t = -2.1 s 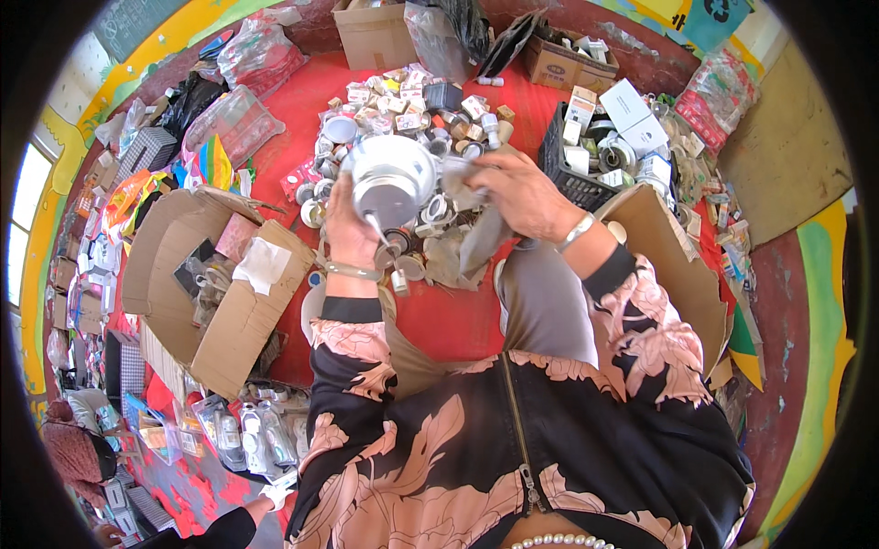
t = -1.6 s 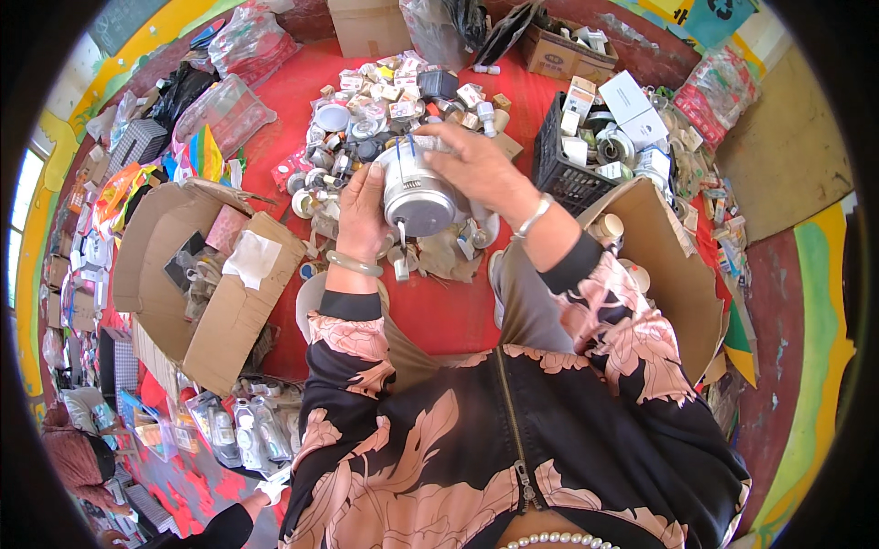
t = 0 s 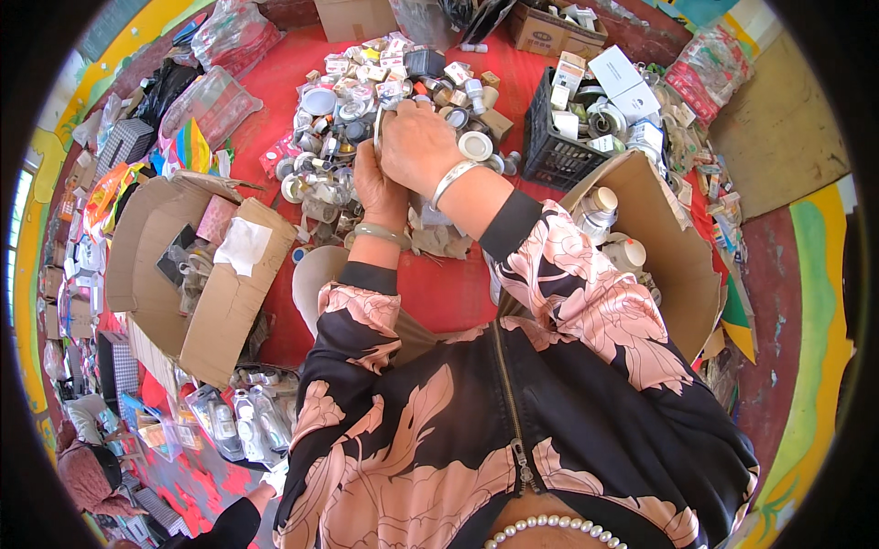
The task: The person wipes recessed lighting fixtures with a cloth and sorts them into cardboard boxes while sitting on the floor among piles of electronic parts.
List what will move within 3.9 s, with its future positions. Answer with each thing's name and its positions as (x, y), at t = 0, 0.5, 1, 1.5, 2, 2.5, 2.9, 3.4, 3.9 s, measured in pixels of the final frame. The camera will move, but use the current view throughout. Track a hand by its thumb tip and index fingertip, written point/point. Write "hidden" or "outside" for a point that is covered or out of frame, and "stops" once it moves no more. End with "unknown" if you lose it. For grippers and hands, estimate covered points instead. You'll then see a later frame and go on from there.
large white and silver downlight with wired driver: (387, 126) (374, 137) (385, 132) (352, 132) (390, 134) (440, 186) (409, 154) (359, 226) (385, 258)
grey wiping cloth: (429, 206) (528, 176) (409, 157) (503, 215) (441, 185) (488, 193) (458, 204) (564, 227) (391, 227)
left hand: (379, 142)/(388, 151) (340, 143)/(353, 130) (356, 145)/(370, 137) (319, 145)/(331, 129) (347, 142)/(365, 123) (411, 156)/(427, 159) (428, 178)/(396, 142) (303, 243)/(322, 199) (322, 233)/(349, 199)
right hand: (391, 138)/(397, 127) (545, 105)/(510, 86) (385, 177)/(363, 158) (496, 115)/(483, 119) (437, 145)/(426, 130) (468, 159)/(461, 152) (462, 163)/(457, 141) (644, 119)/(641, 88) (443, 264)/(405, 269)

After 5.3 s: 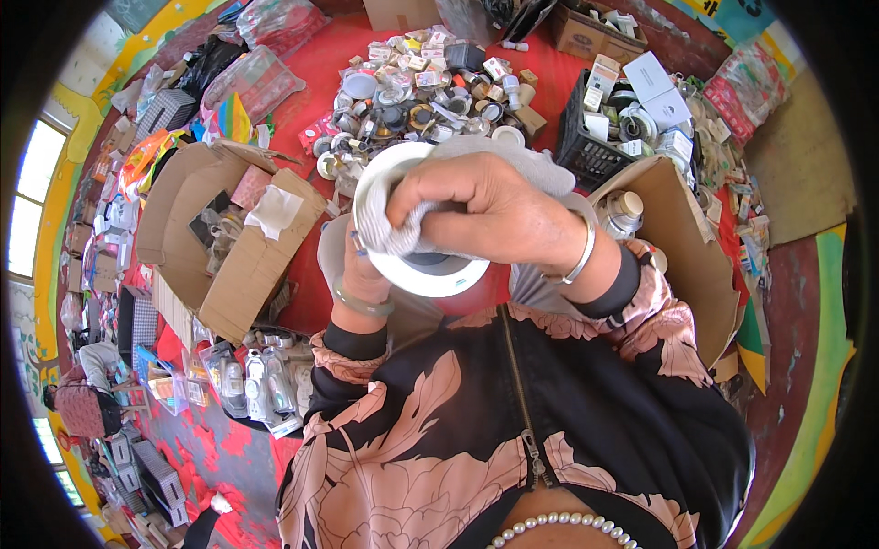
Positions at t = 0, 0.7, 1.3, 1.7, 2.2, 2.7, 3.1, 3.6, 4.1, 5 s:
large white and silver downlight with wired driver: (419, 226) (372, 220) (396, 229) (396, 231) (364, 197) (418, 216) (410, 215) (439, 230) (398, 201) (214, 259)
grey wiping cloth: (426, 199) (496, 150) (444, 197) (493, 204) (403, 220) (453, 203) (520, 194) (481, 172) (445, 259) (460, 298)
left hand: (379, 217)/(393, 182) (326, 212)/(367, 184) (333, 218)/(370, 192) (328, 232)/(348, 190) (309, 222)/(330, 175) (358, 229)/(391, 183) (358, 219)/(387, 187) (384, 242)/(410, 202) (386, 224)/(359, 187) (193, 294)/(207, 240)
right hand: (425, 224)/(400, 222) (494, 121)/(462, 112) (462, 212)/(450, 203) (519, 180)/(480, 166) (441, 277)/(413, 222) (502, 236)/(466, 215) (537, 172)/(536, 139) (486, 232)/(466, 215) (438, 269)/(430, 219) (428, 289)/(433, 252)

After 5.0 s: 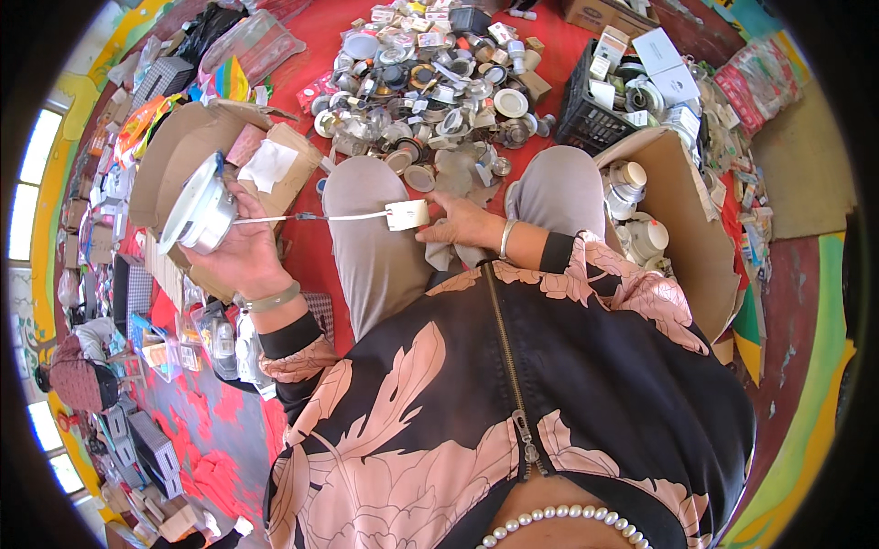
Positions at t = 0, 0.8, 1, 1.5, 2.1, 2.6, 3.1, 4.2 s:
large white and silver downlight with wired driver: (200, 206) (276, 213) (344, 196) (305, 186) (457, 91) (469, 89) (489, 96) (710, 130)
grey wiping cloth: (453, 251) (470, 180) (461, 182) (402, 220) (460, 175) (471, 175) (488, 179) (634, 192)
small open cardboard box with printed characters: hidden hidden hidden hidden hidden (229, 363) (232, 364) (269, 31)
left hand: (177, 241)/(194, 187) (243, 235)/(298, 181) (289, 210)/(337, 167) (292, 211)/(291, 180) (333, 220)/(323, 201) (242, 396)/(234, 417) (240, 422)/(242, 416) (155, 185)/(168, 168)
right hand: (420, 239)/(427, 204) (436, 164)/(418, 136) (427, 169)/(417, 149) (362, 192)/(346, 168) (514, 90)/(459, 88) (522, 87)/(469, 89) (541, 99)/(475, 94) (735, 169)/(698, 129)

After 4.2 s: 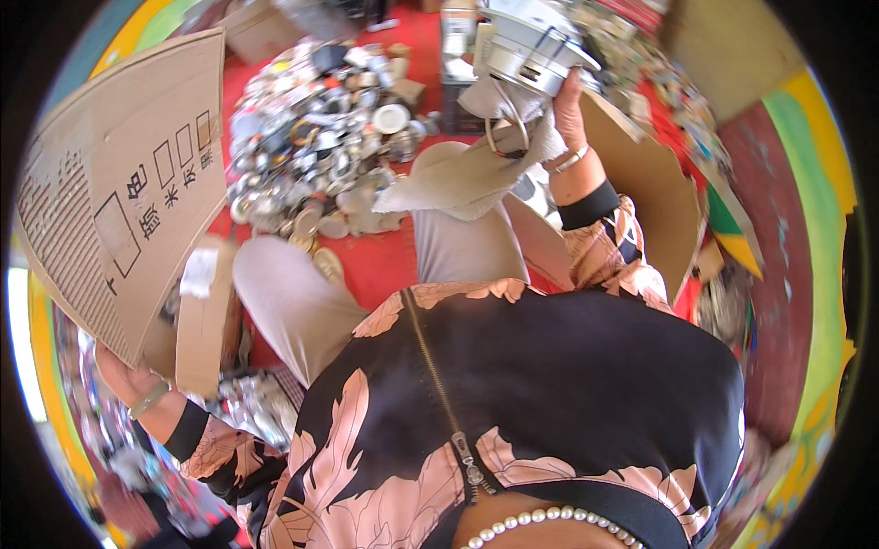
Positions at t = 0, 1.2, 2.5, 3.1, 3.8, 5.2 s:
large white and silver downlight with wired driver: (533, 48) (594, 41) (513, 136) (543, 128) (448, 115) (481, 164)
grey wiping cloth: (481, 158) (542, 144) (514, 191) (540, 172) (517, 183) (483, 202)
small open cardboard box with printed characters: (126, 192) (163, 171) (509, 171) (491, 171) (506, 178) (506, 178)
left hand: (108, 324)/(113, 308) (124, 271)/(131, 262) (430, 190)/(435, 173) (479, 201)/(463, 210) (436, 116)/(442, 102) (296, 153)/(301, 157)
right hand: (579, 70)/(526, 56) (640, 59)/(595, 36) (550, 141)/(510, 131) (565, 138)/(545, 137) (496, 122)/(498, 121) (486, 173)/(490, 181)

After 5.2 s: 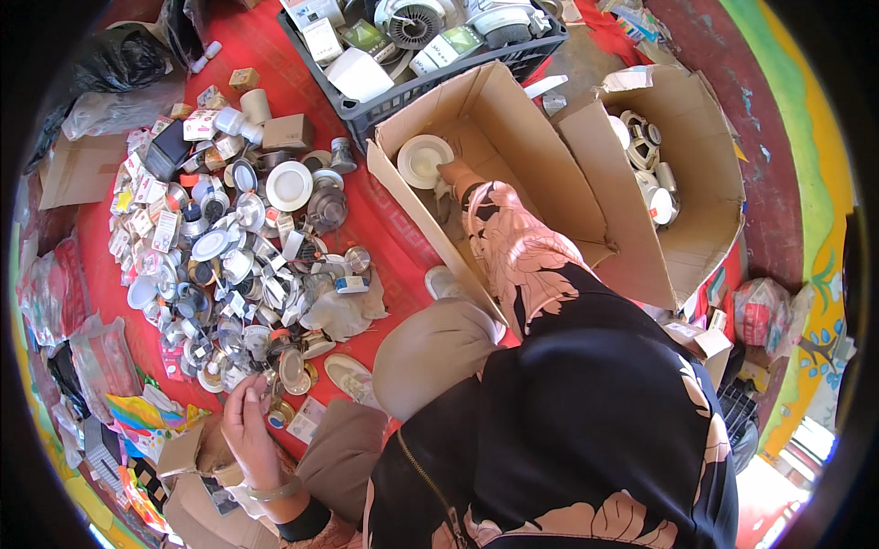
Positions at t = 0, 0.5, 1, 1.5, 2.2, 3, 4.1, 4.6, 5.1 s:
large white and silver downlight with wired driver: (424, 161) (415, 163) (419, 161) (465, 163) stops
grey wiping cloth: (448, 203) (443, 206) (448, 205) (464, 352) (510, 374) (325, 356) (289, 420) (299, 429) (298, 427)
large worn cardboard box of light fixtures: (659, 178) (659, 178) (659, 178) (659, 178) (689, 221) stops
small silver spotlight fixture: hidden hidden hidden hidden hidden (648, 231) (673, 140) (474, 153) (467, 155)
left hand: (247, 392)/(252, 379) (253, 388)/(253, 374) (253, 386)/(253, 373) (468, 344)/(423, 254) (478, 377)/(468, 338) (242, 410)/(236, 375) (241, 441)/(233, 422) (252, 455)/(245, 436) (250, 453)/(246, 433)
right hand: (434, 167)/(441, 171) (432, 172)/(439, 178) (438, 163)/(451, 168) (484, 298)/(456, 279) (672, 304)/(673, 302) (636, 225)/(644, 217) (657, 128)/(646, 101) (477, 156)/(477, 141) (463, 152)/(477, 139)

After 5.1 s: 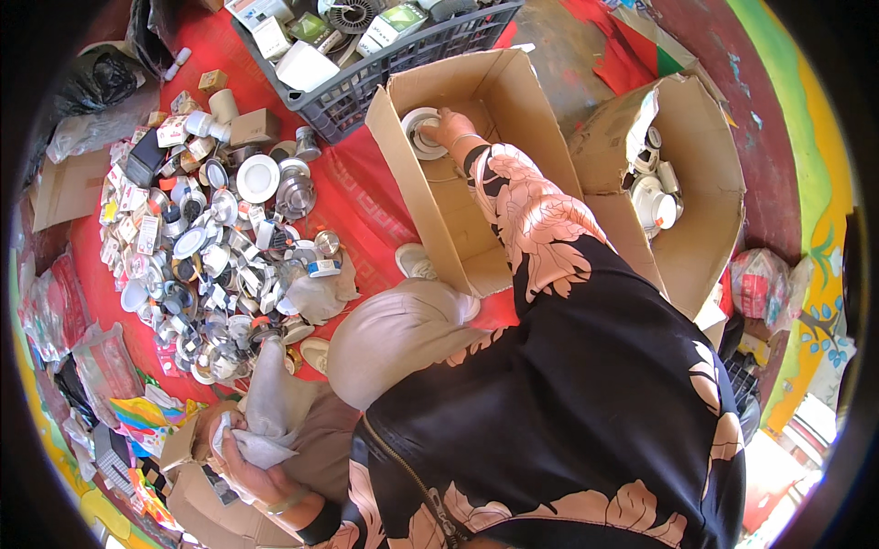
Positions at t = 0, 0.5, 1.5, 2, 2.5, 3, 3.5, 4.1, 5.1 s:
grey wiping cloth: (268, 409) (269, 407) (351, 451) (258, 424) (266, 367) (281, 355) (258, 381) (257, 359) (139, 398)
dark round fixture with orange connector: hidden hidden hidden hidden (263, 327) (264, 331) (307, 305) hidden hidden
left hand: (225, 435)/(222, 417) (226, 433)/(224, 420) (320, 474)/(309, 449) (230, 487)/(222, 471) (265, 319)/(272, 327) (271, 332)/(279, 334) (295, 317)/(296, 319) (260, 290)/(260, 292) (185, 524)/(177, 519)
right hand: (426, 129)/(442, 115) (441, 163)/(439, 161) (407, 484)/(348, 501) (189, 407)/(181, 393) (202, 310)/(194, 317) (215, 285)/(206, 296) (203, 316)/(195, 334) (204, 292)/(199, 308) (83, 351)/(80, 365)

